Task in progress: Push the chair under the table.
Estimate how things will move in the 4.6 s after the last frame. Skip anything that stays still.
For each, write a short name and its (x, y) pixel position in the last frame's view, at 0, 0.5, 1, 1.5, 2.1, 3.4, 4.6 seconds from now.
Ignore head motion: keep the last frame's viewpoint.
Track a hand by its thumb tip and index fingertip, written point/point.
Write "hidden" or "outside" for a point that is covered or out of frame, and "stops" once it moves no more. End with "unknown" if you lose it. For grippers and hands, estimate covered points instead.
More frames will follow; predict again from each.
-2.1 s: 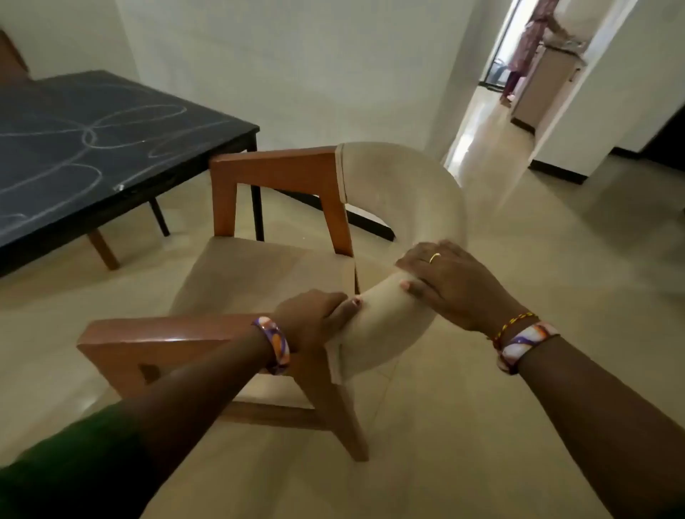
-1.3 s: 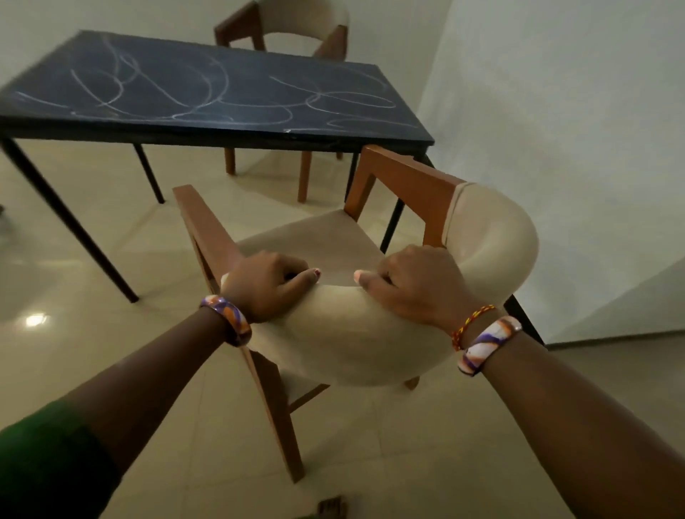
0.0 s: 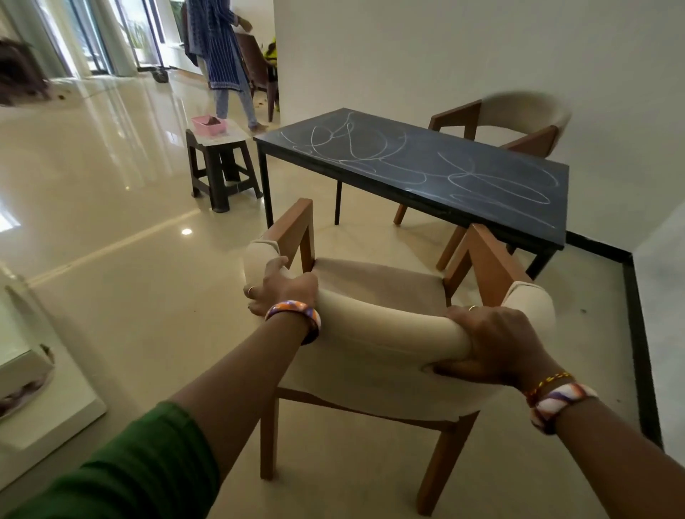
wooden armchair with beige upholstery: (380, 316) (323, 281) (292, 281) (276, 271) (267, 264) (292, 241) (348, 242)
left hand: (306, 281)/(286, 257) (242, 240)/(240, 221) (261, 229)/(256, 247) (243, 217)/(246, 245) (208, 199)/(223, 225) (247, 186)/(260, 206) (405, 277)/(390, 245)
right hand: (430, 359)/(438, 320) (316, 306)/(347, 294) (312, 267)/(340, 288) (344, 248)/(352, 291) (293, 263)/(321, 283) (330, 228)/(343, 246) (421, 282)/(413, 237)

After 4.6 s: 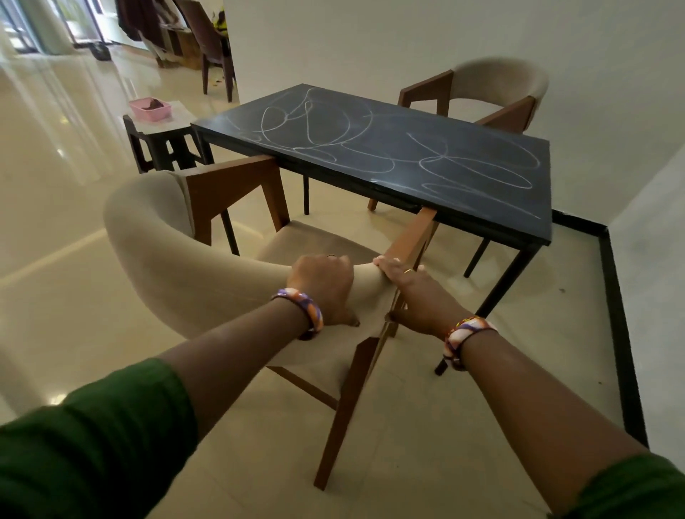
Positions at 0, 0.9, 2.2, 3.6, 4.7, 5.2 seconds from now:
wooden armchair with beige upholstery: (289, 268) (314, 253) hidden hidden hidden hidden
wooden armchair with beige upholstery: (473, 107) (473, 107) (473, 107) (478, 122) (476, 116) (481, 114)
left hand: (364, 309)/(344, 268) (407, 261)/(397, 256) (586, 151)/(578, 152) (546, 95)/(531, 88) (532, 75)/(523, 75) (538, 67)/(526, 81)
right hand: (386, 312)/(373, 254) (401, 251)/(383, 231) (589, 149)/(579, 153) (568, 97)/(561, 101) (527, 60)/(518, 67) (532, 65)/(523, 71)

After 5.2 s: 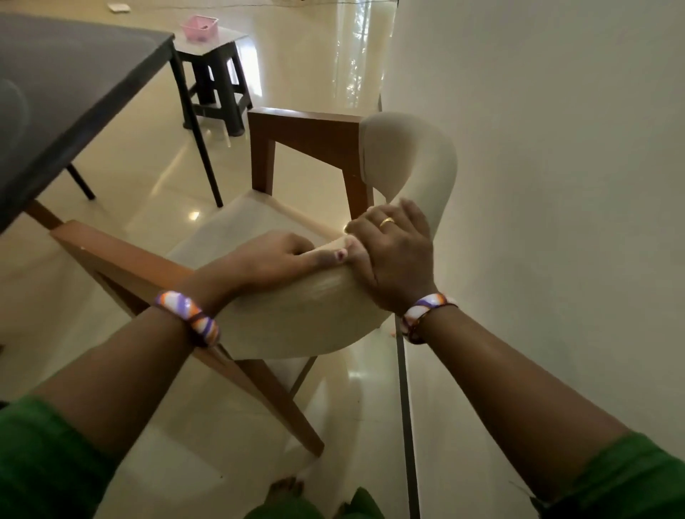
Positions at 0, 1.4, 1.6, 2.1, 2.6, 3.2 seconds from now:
wooden armchair with beige upholstery: (278, 251) (318, 202) (315, 191) (283, 173) (250, 173) (202, 167)
left hand: (343, 252)/(324, 267) (368, 176)/(359, 203) (382, 160)/(372, 187) (318, 221)/(317, 204) (225, 229)/(229, 207) (132, 211)/(149, 191)
right hand: (348, 230)/(353, 231) (404, 157)/(405, 163) (420, 143)/(418, 148) (319, 208)/(344, 192) (269, 227)/(293, 202) (163, 208)/(182, 199)

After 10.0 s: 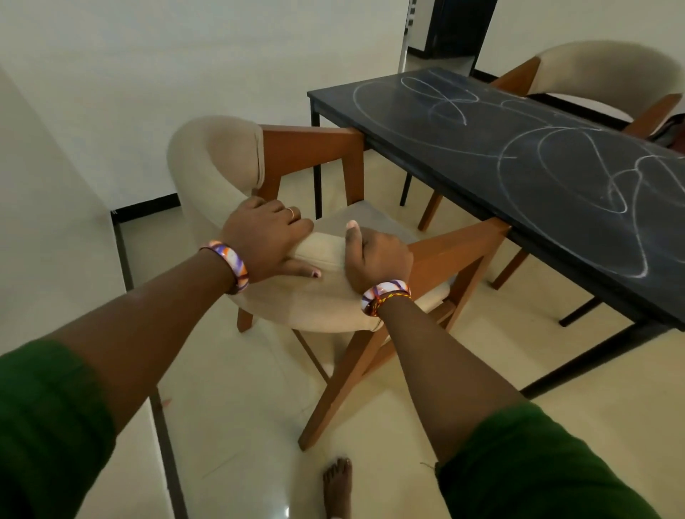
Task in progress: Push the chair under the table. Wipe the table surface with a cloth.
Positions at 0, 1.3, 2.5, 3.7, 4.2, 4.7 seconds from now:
wooden armchair with beige upholstery: (332, 235) (370, 254) (318, 246) (305, 252) stops
left hand: (322, 268)/(309, 220) (207, 133)/(196, 113) (405, 288)/(395, 253) (663, 237)/(668, 200) outside outside
right hand: (352, 222)/(352, 259) (180, 170)/(202, 155) (416, 297)/(410, 239) (656, 245)/(636, 232) outside outside

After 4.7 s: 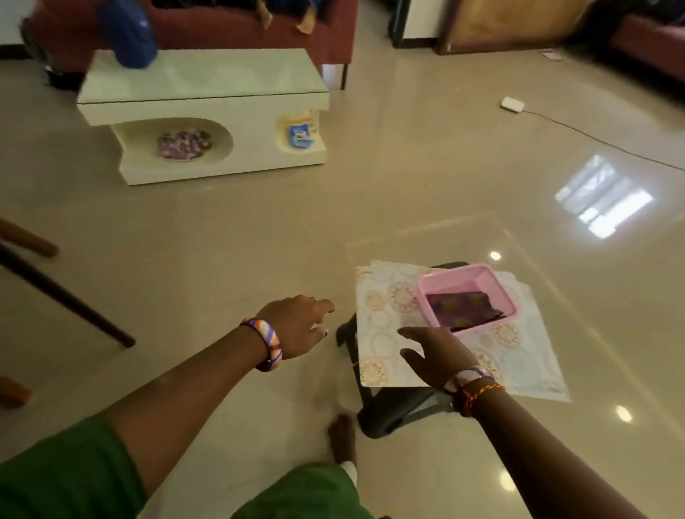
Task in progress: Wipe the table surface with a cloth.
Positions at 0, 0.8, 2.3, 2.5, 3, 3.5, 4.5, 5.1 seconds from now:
folded purple checked cloth: (463, 309) (459, 305) outside outside outside outside outside outside
left hand: (331, 323)/(337, 300) (444, 322)/(432, 315) outside outside outside outside unknown
right hand: (400, 346)/(395, 325) (475, 300)/(466, 291) outside outside outside outside outside outside

